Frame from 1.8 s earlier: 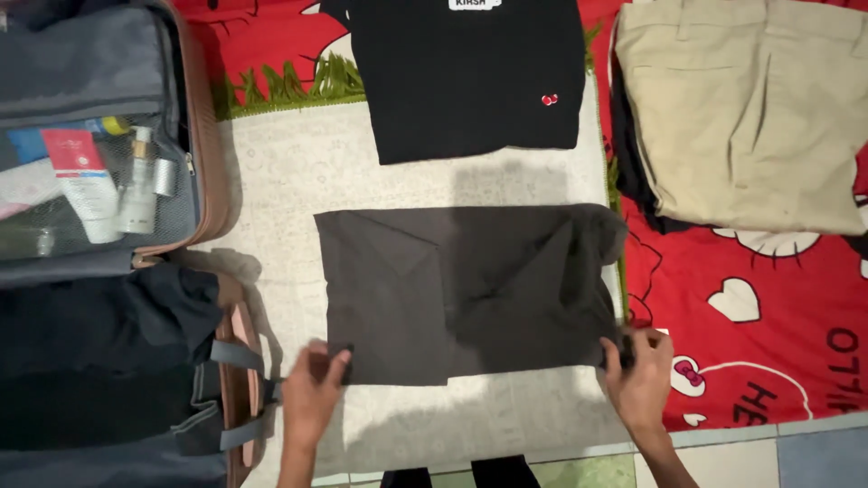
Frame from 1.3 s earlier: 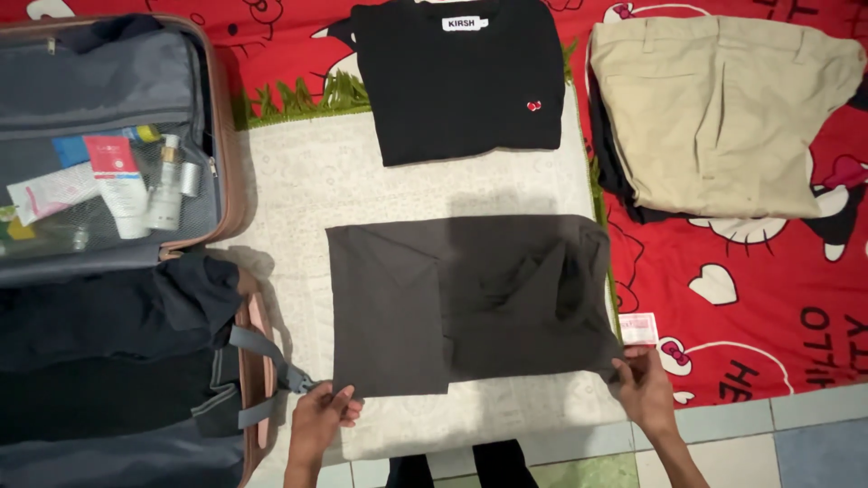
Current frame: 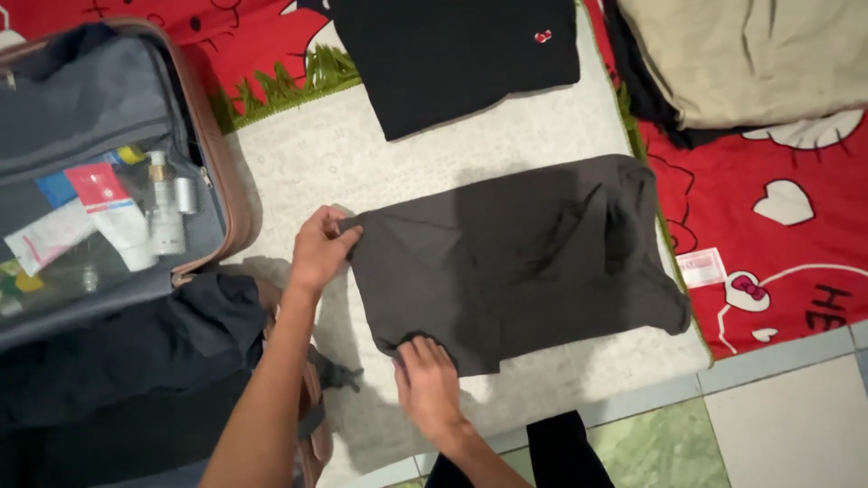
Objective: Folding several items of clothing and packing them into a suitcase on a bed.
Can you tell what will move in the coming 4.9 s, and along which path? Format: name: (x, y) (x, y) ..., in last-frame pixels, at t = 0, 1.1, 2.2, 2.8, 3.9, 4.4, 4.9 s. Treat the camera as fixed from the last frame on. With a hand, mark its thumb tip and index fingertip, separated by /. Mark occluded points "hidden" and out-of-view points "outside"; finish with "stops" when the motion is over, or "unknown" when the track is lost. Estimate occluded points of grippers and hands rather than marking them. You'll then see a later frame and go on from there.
dark gray T-shirt: (513, 262) (589, 258) (548, 267) (561, 256) (476, 37) (479, 29) (479, 29)
navy polo shirt: (136, 346) (136, 346) (136, 346) (136, 346) (136, 346) (136, 346) (184, 315)
left hand: (359, 231)/(350, 227) (515, 302)/(484, 291) (439, 259)/(456, 260) (518, 213)/(500, 200) (412, 109)/(398, 124) (324, 229)/(317, 219) (107, 388)/(59, 338)
right hand: (396, 374)/(400, 360) (646, 315)/(679, 306) (588, 189)/(607, 177) (601, 290)/(596, 288) (556, 75)/(557, 75) (489, 196)/(491, 189) (212, 374)/(148, 317)

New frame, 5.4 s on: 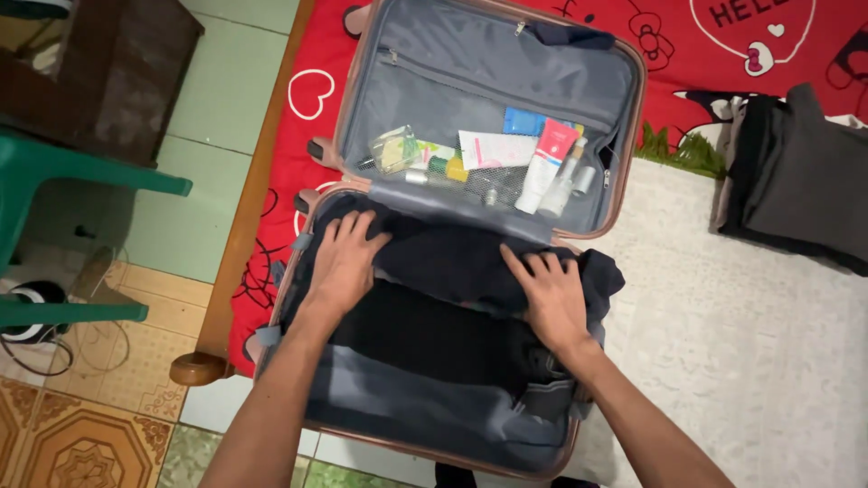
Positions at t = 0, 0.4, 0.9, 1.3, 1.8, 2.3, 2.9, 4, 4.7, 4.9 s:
navy polo shirt: (454, 264) (467, 264) (674, 368) (766, 349) (743, 359) (738, 354) (733, 380) (707, 384) (716, 397) (700, 389)
left hand: (364, 260)/(386, 234) (360, 271)/(380, 231) (616, 397)/(653, 357) (715, 343)/(765, 323) (684, 337)/(704, 293) (677, 304)/(692, 292) (654, 389)/(674, 376) (586, 412)/(576, 404) (615, 443)/(611, 442) (611, 454)/(608, 458)
right hand: (529, 306)/(505, 246) (582, 298)/(553, 252) (815, 422)/(786, 365) outside (854, 404)/outside (852, 389)/(865, 377) outside/(803, 473) outside/(850, 470) (793, 440)/(806, 422) (779, 465)/(782, 452)

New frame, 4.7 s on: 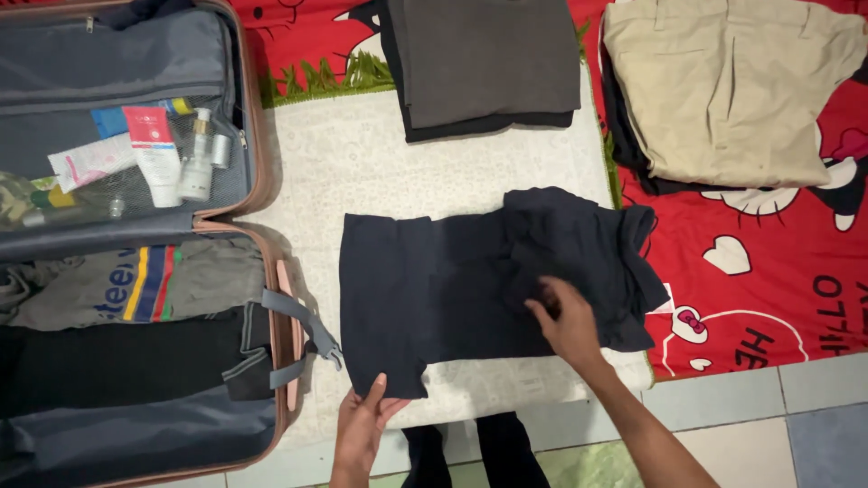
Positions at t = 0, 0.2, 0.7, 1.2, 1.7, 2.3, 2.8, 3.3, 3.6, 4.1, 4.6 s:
navy polo shirt: (495, 287) (484, 286) (501, 285) (497, 283) (508, 278) (475, 285) (515, 269) (534, 270) (528, 270) (549, 302) (579, 304)
left hand: (381, 376)/(391, 374) (389, 387)/(394, 390) (392, 376)/(398, 374) (355, 313)/(341, 311) (373, 236)/(348, 235) (314, 255)/(311, 252) (449, 185)/(436, 209) (498, 207)/(476, 175) (491, 225)/(463, 202) (495, 268)/(482, 260) (497, 277)/(468, 244)
right hand: (530, 303)/(540, 281) (534, 330)/(530, 317) (534, 334)/(532, 305) (430, 346)/(442, 347) (455, 378)/(449, 382) (434, 370)/(422, 363) (501, 359)/(492, 362) (542, 355)/(523, 362) (527, 329)/(516, 335) (611, 346)/(602, 330) (676, 315)/(660, 305)

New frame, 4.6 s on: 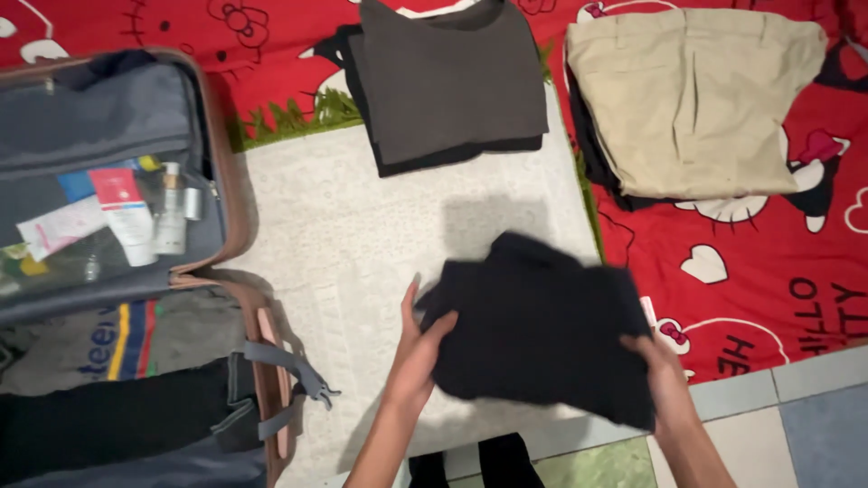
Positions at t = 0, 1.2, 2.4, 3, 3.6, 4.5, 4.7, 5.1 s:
navy polo shirt: (536, 332) (448, 248) (406, 286) (383, 352) (449, 361) (433, 92) (439, 95) (433, 80)
left hand: (452, 313)/(425, 280) (399, 255)/(387, 247) (422, 343)/(418, 337) (351, 401)/(335, 396) (353, 351)/(346, 339) (372, 127)/(358, 131) (360, 137)/(350, 134) (396, 113)/(354, 65)
right hand: (629, 336)/(615, 325) (501, 263)/(503, 263) (490, 321)/(491, 327) (406, 295)/(421, 268) (515, 313)/(507, 313) (501, 109)/(519, 99) (521, 100)/(521, 92) (489, 80)/(510, 30)

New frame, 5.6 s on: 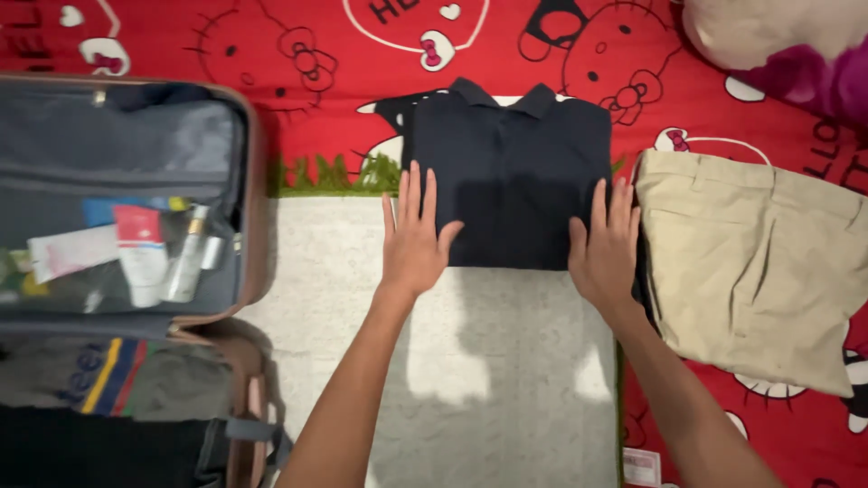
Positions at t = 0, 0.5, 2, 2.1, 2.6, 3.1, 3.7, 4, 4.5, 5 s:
gray T-shirt with colored stripes: (106, 377) (106, 377) (64, 374) (34, 389) (254, 446) (477, 425) (509, 411) (522, 388) (507, 381) (495, 404)
left hand: (460, 223)/(427, 172) (177, 418)/(120, 368) outside outside (124, 486)/(166, 424) (385, 453)/(430, 419) (388, 388)/(404, 368) (400, 320)/(404, 311) (359, 426)/(331, 419) (344, 466)/(343, 456)
right hand: (573, 220)/(603, 184) (260, 449)/(256, 389) (194, 411)/(153, 360) (190, 426)/(133, 368) (460, 483)/(410, 431) (593, 462)/(564, 417) (669, 403)/(646, 397) (710, 368)/(675, 353) (646, 412)/(651, 414) (645, 448)/(648, 437)

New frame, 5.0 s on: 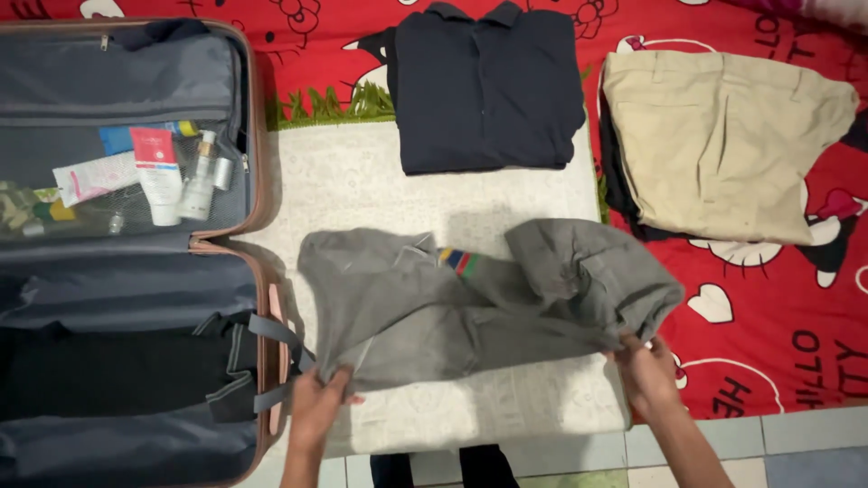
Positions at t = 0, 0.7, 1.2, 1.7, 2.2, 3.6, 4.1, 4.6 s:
gray T-shirt with colored stripes: (481, 305) (462, 346) (469, 338) (472, 308) (464, 316) (392, 316) (380, 323) (382, 321)
left hand: (346, 368)/(346, 364) (354, 304)/(352, 265) (363, 290)/(355, 281) (350, 250)/(338, 240) (533, 265)/(530, 251) (306, 284)/(287, 257) (334, 425)/(306, 407) (337, 450)/(336, 415)
right hand: (624, 332)/(627, 323) (573, 268)/(581, 236) (579, 228)/(589, 217) (606, 229)/(621, 209) (633, 332)/(653, 320) (349, 471)/(337, 438) (449, 361)/(469, 335) (362, 460)/(360, 417)

